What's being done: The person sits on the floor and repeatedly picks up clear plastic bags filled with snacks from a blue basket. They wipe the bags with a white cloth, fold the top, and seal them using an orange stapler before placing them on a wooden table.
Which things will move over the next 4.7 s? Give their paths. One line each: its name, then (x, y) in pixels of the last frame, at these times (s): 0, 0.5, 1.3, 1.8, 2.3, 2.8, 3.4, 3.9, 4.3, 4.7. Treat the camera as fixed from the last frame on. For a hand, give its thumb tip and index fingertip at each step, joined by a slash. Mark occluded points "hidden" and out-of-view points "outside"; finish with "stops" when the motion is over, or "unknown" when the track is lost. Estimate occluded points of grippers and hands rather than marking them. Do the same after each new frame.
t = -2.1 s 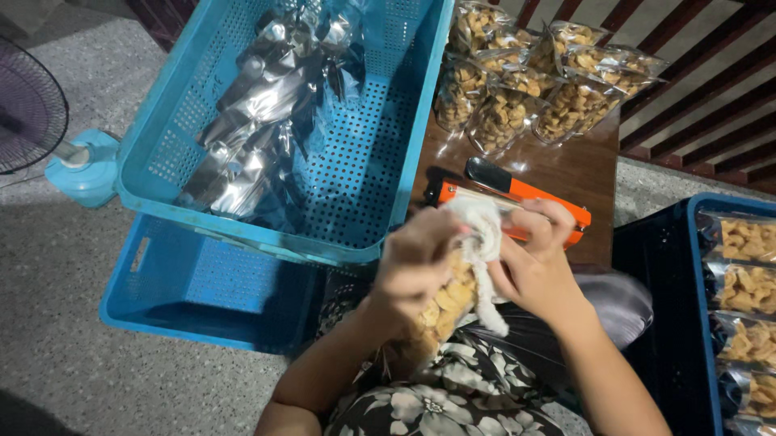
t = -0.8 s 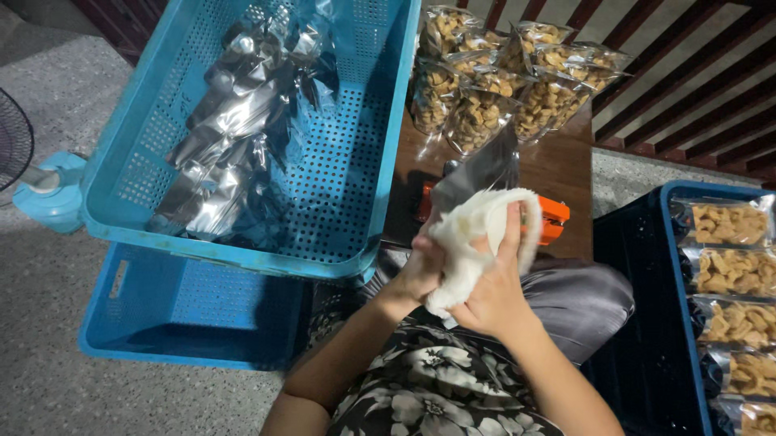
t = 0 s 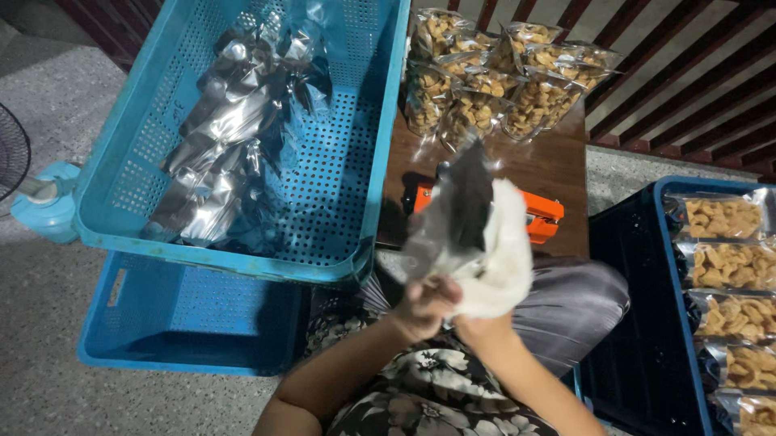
white cloth: (500, 260) (496, 287) (540, 281) (537, 275) (586, 226) (552, 178) (557, 137) (511, 171) (458, 207) (480, 224)
clear and silver snack bag: (455, 218) (413, 205) (498, 248) (501, 223) (579, 164) (555, 124) (536, 121) (522, 119) stops
left hand: (458, 297)/(463, 266) (378, 257)/(410, 225) (488, 322)/(505, 228) (499, 217)/(498, 168) (610, 125)/(609, 113) (562, 94)/(565, 94) (547, 117)/(543, 87) (501, 175)/(501, 163) (379, 105)/(379, 102) (268, 119)/(242, 99)
right hand: (448, 285)/(450, 263) (461, 297)/(487, 258) (469, 294)/(490, 274) (495, 286)/(515, 246) (608, 199)/(648, 162) (580, 138)/(588, 119) (546, 139)/(548, 118) (513, 176)/(543, 168) (439, 185)/(451, 168) (460, 205)/(473, 192)

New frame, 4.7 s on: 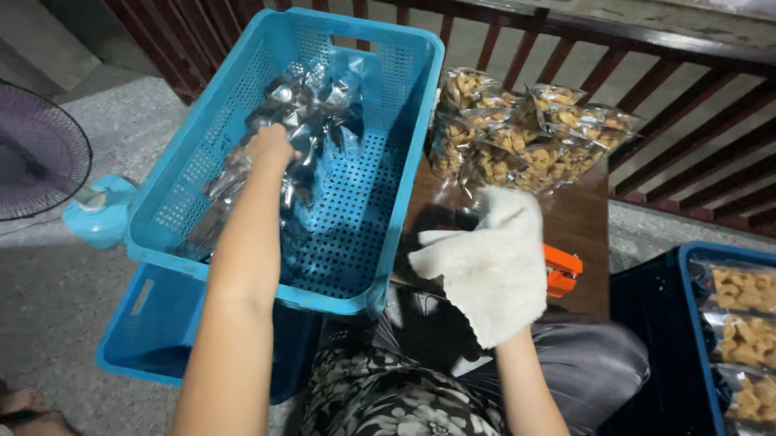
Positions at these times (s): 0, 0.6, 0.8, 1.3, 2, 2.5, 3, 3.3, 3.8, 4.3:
white cloth: (491, 264) (583, 306) (640, 359) (619, 373) (676, 347) (661, 352) (657, 354) (665, 360) (678, 348) (668, 358)
clear and silver snack bag: (297, 151) (516, 195) (617, 294) (545, 362) (566, 378) (569, 384) (564, 386) (572, 366) (590, 380) (559, 342)
left hand: (300, 156)/(278, 137) (547, 231)/(519, 226) (674, 328)/(646, 291) (595, 282)/(585, 289) (620, 309)/(615, 313) (634, 300)/(637, 311) (626, 295)/(628, 302) (623, 287)/(629, 293) (623, 302)/(625, 305) (605, 264)/(610, 273)
right hand: (472, 245)/(485, 232) (562, 278)/(580, 265) (558, 309)/(576, 293) (594, 351)/(608, 341) (636, 320)/(654, 298) (623, 338)/(634, 309) (620, 336)/(629, 305) (645, 338)/(657, 309) (649, 327)/(651, 288) (645, 346)/(659, 305)

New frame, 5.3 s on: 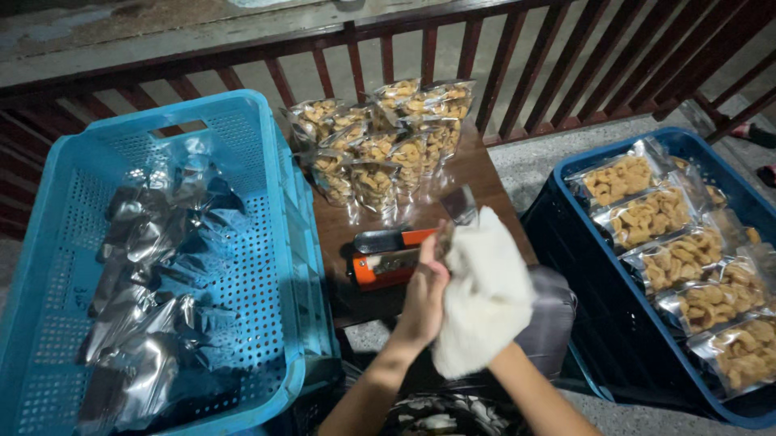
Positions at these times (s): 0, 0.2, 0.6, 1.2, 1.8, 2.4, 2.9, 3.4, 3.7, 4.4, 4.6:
white cloth: (483, 291) (498, 245) (490, 262) (476, 295) (502, 310) (495, 299) (531, 310) (478, 236) (472, 226) (481, 224) (462, 250)
clear and silver snack bag: (456, 224) (450, 251) (440, 251) (418, 204) (434, 231) (463, 240) (448, 202) (453, 165) (434, 182) (426, 177) (426, 177)
left hand: (435, 264)/(439, 226) (465, 278)/(437, 239) (441, 272)/(446, 243) (419, 237)/(410, 218) (387, 211)/(390, 192) (463, 246)/(458, 216) (434, 161)/(431, 162) (440, 141)/(442, 123) (416, 167)/(424, 156) (444, 232)/(446, 211) (428, 292)/(429, 265)
right hand: (448, 289)/(452, 262) (462, 252)/(468, 229) (459, 268)/(464, 243) (442, 290)/(449, 264) (460, 339)/(468, 298) (455, 299)/(470, 268) (543, 291)/(536, 267) (475, 207)/(472, 194) (481, 197)/(472, 195) (459, 219)/(467, 218) (433, 243)/(438, 236)

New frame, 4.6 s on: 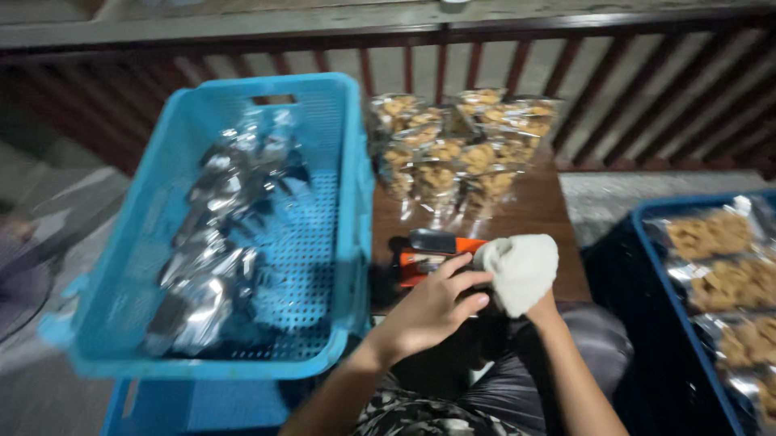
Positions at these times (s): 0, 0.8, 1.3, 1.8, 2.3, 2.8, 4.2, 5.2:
white cloth: (519, 270) (395, 301) (436, 287) (537, 328) (533, 382) (543, 368) (488, 372) (491, 289)
clear and silver snack bag: hidden (269, 162) (285, 197) (479, 287) (475, 373) (473, 368) (437, 378) (392, 359)
left hand: (482, 301)/(487, 276) (266, 164)/(254, 171) (270, 143)/(272, 155) (520, 347)/(519, 324) (491, 287)/(491, 285) (495, 293)/(490, 288) (416, 289)/(435, 286) (371, 276)/(380, 280)
right hand: (489, 257)/(497, 250) (374, 295)/(384, 269) (412, 292)/(411, 273) (488, 292)/(485, 282) (534, 315)/(525, 311) (541, 336)/(571, 303) (480, 319)/(475, 293) (458, 287)/(456, 242)

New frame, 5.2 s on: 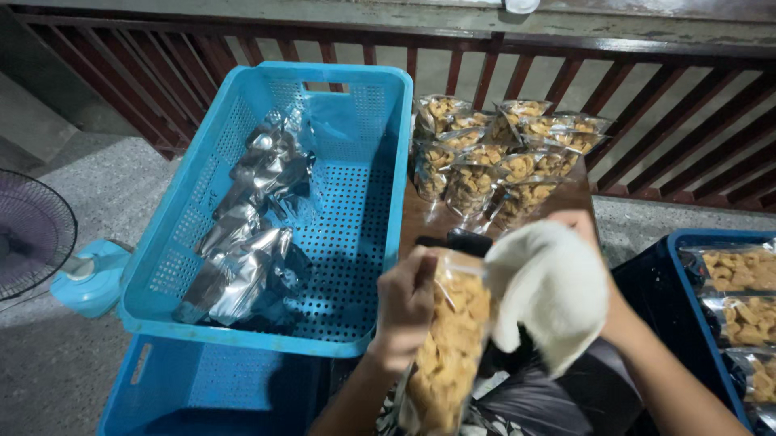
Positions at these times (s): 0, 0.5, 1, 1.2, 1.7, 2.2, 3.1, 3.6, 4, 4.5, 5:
white cloth: (548, 288) (507, 340) (509, 297) (526, 279) (493, 305) (524, 330) (477, 262) (476, 252) (491, 315) (509, 320) (488, 315)
clear and silver snack bag: (449, 339) (443, 370) (449, 331) (448, 333) (444, 336) (475, 294) (461, 279) (453, 269) (438, 246) (459, 251) (475, 242)
left hand: (437, 257)/(442, 264) (446, 276)/(455, 270) (424, 250)/(429, 254) (428, 253)/(434, 256) (455, 254)/(458, 260) (444, 211)/(447, 210) (451, 297)/(463, 253) (453, 267)/(458, 243) (404, 232)/(439, 217) (427, 243)/(476, 242) (464, 255)/(482, 239)
right hand: (514, 282)/(517, 238) (476, 299)/(466, 271) (514, 295)/(510, 262) (525, 282)/(530, 245) (509, 291)/(505, 269) (511, 268)/(487, 267) (470, 242)/(473, 221) (468, 268)/(484, 222) (497, 306)/(499, 279) (477, 351)/(470, 314) (484, 284)/(514, 244)

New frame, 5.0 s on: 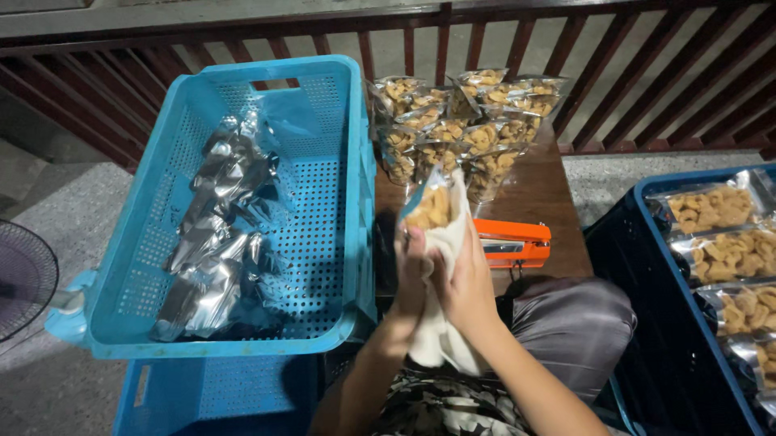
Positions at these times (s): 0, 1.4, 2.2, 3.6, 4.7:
white cloth: (443, 285) (552, 242) (517, 203) (341, 239) (534, 322)
clear and silver snack bag: (430, 216) (538, 155) (509, 155) stops
clear and silver snack bag: hidden hidden hidden (239, 228) (459, 332)
left hand: (416, 230)/(435, 212) (533, 158)/(537, 162) (497, 177)/(492, 177) (222, 208)/(214, 212) (461, 261)/(451, 265)
right hand: (435, 255)/(459, 212) (523, 168)/(552, 142) (521, 192)/(527, 179) (318, 200)/(291, 199) (535, 290)/(537, 270)

